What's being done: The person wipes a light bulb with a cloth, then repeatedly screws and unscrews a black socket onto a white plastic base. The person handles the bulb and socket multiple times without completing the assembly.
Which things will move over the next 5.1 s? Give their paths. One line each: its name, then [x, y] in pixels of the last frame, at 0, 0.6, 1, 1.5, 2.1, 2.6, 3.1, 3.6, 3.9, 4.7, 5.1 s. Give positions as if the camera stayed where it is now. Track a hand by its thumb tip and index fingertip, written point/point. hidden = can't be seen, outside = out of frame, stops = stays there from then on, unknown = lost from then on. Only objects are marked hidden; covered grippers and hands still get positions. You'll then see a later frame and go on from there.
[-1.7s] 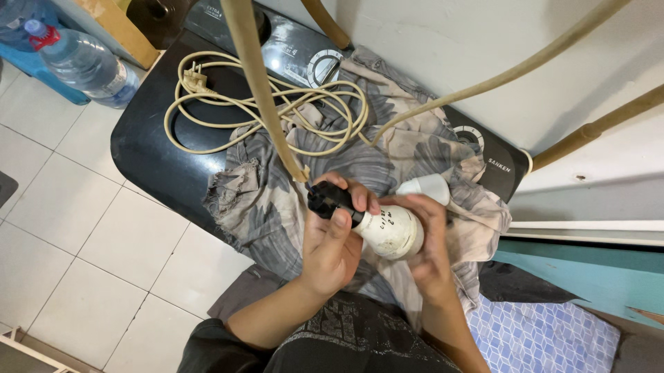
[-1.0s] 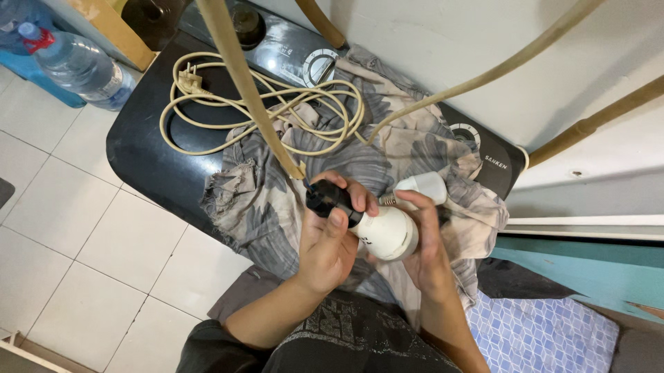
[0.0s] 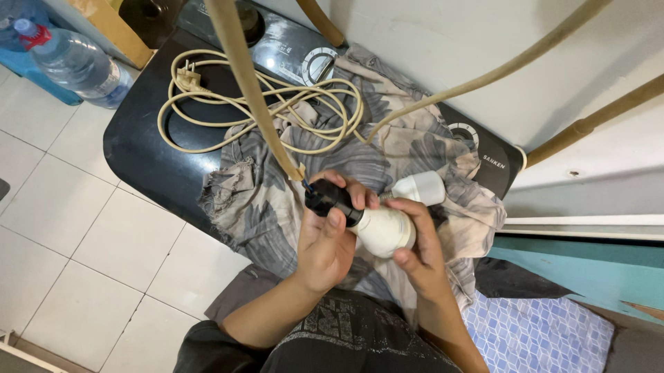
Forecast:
rounded white bulb with black markings: [384, 230] [389, 232] [397, 230] [394, 232] [439, 163] [402, 161] stops
cylindrical white LED bulb: [416, 190] [416, 190] [416, 190] [416, 190] [416, 190] [416, 190] [416, 190] [425, 198] [435, 218] [389, 224] [388, 221]
left hand: [335, 215]/[341, 184] [341, 219]/[350, 187] [340, 224]/[346, 191] [339, 221]/[349, 190] [329, 216]/[333, 184] [335, 216]/[336, 188] [338, 218]/[339, 187] [328, 215]/[343, 183] [319, 213]/[343, 175] [329, 214]/[353, 181] [342, 225]/[353, 188]
right hand: [400, 254]/[393, 208] [411, 249]/[389, 208] [384, 262]/[406, 217] [430, 245]/[390, 206] [448, 179]/[463, 148] [404, 164]/[405, 142] [424, 174]/[448, 133] [415, 227]/[440, 180] [425, 257]/[454, 208] [381, 261]/[419, 213] [412, 251]/[402, 194]

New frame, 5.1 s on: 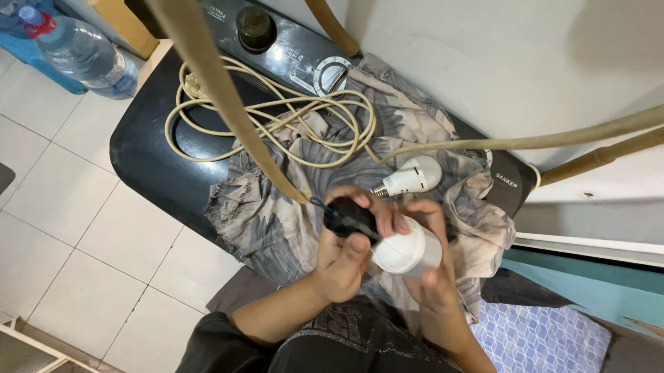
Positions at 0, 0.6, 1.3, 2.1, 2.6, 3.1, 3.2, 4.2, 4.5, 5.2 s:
black lamp socket on a beige cord: [352, 220] [350, 215] [359, 213] [350, 215] [349, 209] [356, 213] [358, 213] [380, 229] [367, 226] [371, 233]
cylindrical white LED bulb: [407, 247] [403, 248] [408, 250] [402, 248] [402, 244] [410, 252] [411, 250] [425, 263] [419, 267] [420, 259]
left hand: [356, 244]/[366, 203] [357, 236]/[367, 196] [361, 232]/[375, 197] [357, 233]/[365, 194] [354, 229]/[365, 191] [361, 228]/[367, 195] [362, 227]/[369, 194] [381, 248]/[393, 210] [373, 240]/[379, 206] [379, 248]/[382, 212]
right hand: [424, 269]/[413, 207] [443, 266]/[413, 213] [449, 267]/[412, 217] [443, 267]/[406, 207] [401, 274]/[426, 220] [384, 283]/[435, 230] [390, 274]/[429, 230] [462, 276]/[425, 219] [396, 296]/[448, 244] [404, 287]/[433, 226]

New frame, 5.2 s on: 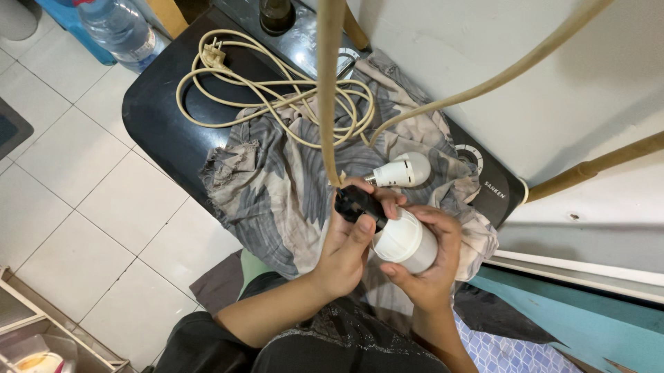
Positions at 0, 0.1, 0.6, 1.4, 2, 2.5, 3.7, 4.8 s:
black lamp socket on a beige cord: [360, 207] [360, 208] [361, 204] [363, 198] [377, 218] [360, 208] [358, 206] [352, 201]
cylindrical white LED bulb: [405, 240] [405, 242] [404, 235] [410, 232] [416, 251] [408, 245] [408, 236] [407, 232]
left hand: [366, 221]/[373, 190] [364, 224]/[373, 193] [361, 218]/[372, 190] [361, 210]/[377, 180] [384, 241]/[395, 212] [363, 224]/[375, 198] [362, 222]/[371, 194] [354, 213]/[362, 187]
right hand: [386, 269]/[422, 216] [387, 262]/[423, 217] [388, 260]/[415, 212] [464, 241]/[423, 200] [421, 268]/[413, 219] [418, 276]/[415, 212] [421, 265]/[414, 215] [393, 265]/[422, 231]

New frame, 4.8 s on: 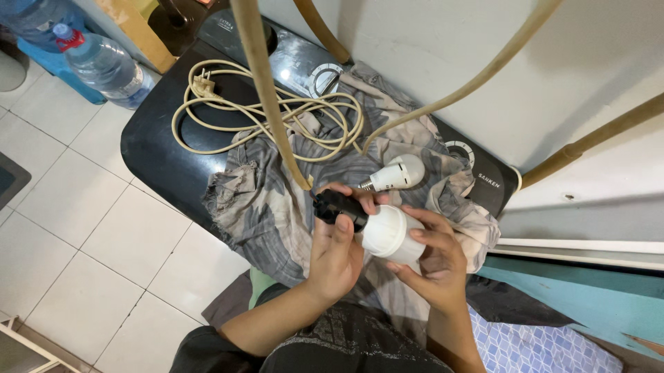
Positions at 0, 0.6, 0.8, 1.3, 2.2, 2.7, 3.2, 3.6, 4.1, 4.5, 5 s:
rounded white bulb with black markings: [396, 174] [396, 174] [396, 174] [396, 174] [396, 174] [396, 174] [397, 174] [427, 197] [409, 229] [406, 236] [400, 249]
cylindrical white LED bulb: [393, 234] [392, 240] [389, 239] [389, 239] [411, 211] [413, 200] stops
left hand: [342, 221]/[350, 195] [342, 222]/[350, 196] [338, 223]/[347, 196] [342, 223]/[352, 195] [341, 220]/[347, 195] [342, 220]/[348, 197] [346, 222]/[346, 197] [332, 220]/[346, 193] [334, 226]/[352, 194] [343, 229]/[358, 198] [339, 239]/[352, 205]
right hand: [389, 268]/[413, 233] [405, 270]/[411, 218] [386, 269]/[411, 231] [402, 267]/[408, 216] [418, 214]/[430, 199] [418, 196]/[433, 167] [390, 186]/[405, 153] [428, 221]/[448, 181] [402, 255]/[433, 214] [392, 260]/[434, 221] [387, 282]/[425, 233]

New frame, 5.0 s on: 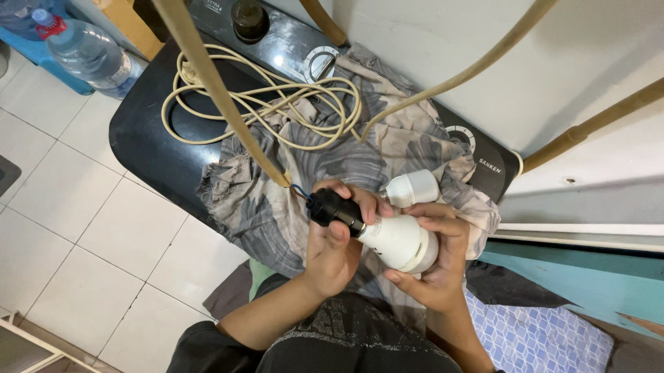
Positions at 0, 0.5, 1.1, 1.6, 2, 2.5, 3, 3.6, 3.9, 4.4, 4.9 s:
black lamp socket on a beige cord: [336, 211] [343, 226] [345, 222] [335, 209] [348, 223] [352, 212] [339, 209] [348, 217] [343, 209] [346, 221] [349, 219]
left hand: [336, 232]/[348, 196] [352, 247]/[355, 211] [349, 243]/[357, 206] [340, 227]/[345, 194] [356, 247]/[359, 208] [357, 231]/[365, 197] [344, 225]/[348, 193] [355, 237]/[362, 203] [348, 225]/[354, 196] [355, 242]/[359, 204] [360, 237]/[361, 205]
right hand: [387, 272]/[424, 221] [441, 258]/[406, 206] [435, 273]/[408, 213] [380, 265]/[416, 218] [435, 265]/[404, 212] [405, 269]/[413, 210] [375, 259]/[423, 215] [425, 256]/[403, 203] [375, 264]/[412, 216] [423, 273]/[407, 209] [387, 273]/[413, 219]

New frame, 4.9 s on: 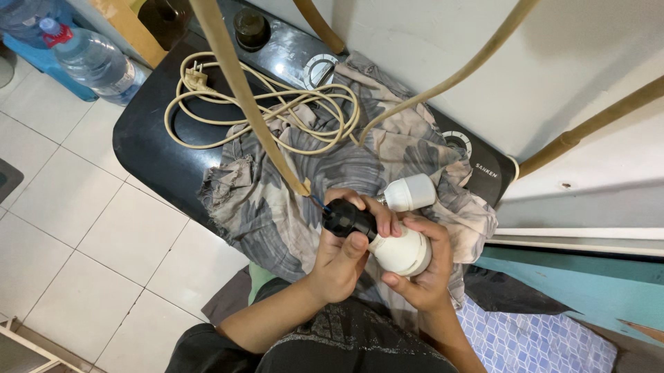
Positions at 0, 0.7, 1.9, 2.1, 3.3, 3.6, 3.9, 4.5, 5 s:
black lamp socket on a beige cord: [349, 220] [347, 225] [361, 230] [355, 225] [341, 214] [350, 222] [343, 214] [343, 211] [345, 219]
rounded white bulb with black markings: [400, 249] [396, 246] [406, 251] [406, 247] [396, 232] [402, 239] [398, 236] [400, 235] [398, 241]
left hand: [359, 237]/[361, 207] [356, 243]/[362, 213] [377, 254]/[382, 225] [370, 243]/[374, 217] [347, 231]/[355, 203] [353, 237]/[364, 209] [345, 229]/[357, 202] [342, 225]/[356, 199] [344, 238]/[359, 207]
right hand: [385, 276]/[411, 223] [395, 281]/[400, 210] [421, 263]/[405, 219] [400, 267]/[414, 221] [398, 265]/[419, 216] [434, 252]/[397, 210] [390, 268]/[419, 222] [415, 266]/[414, 211] [444, 256]/[406, 209]

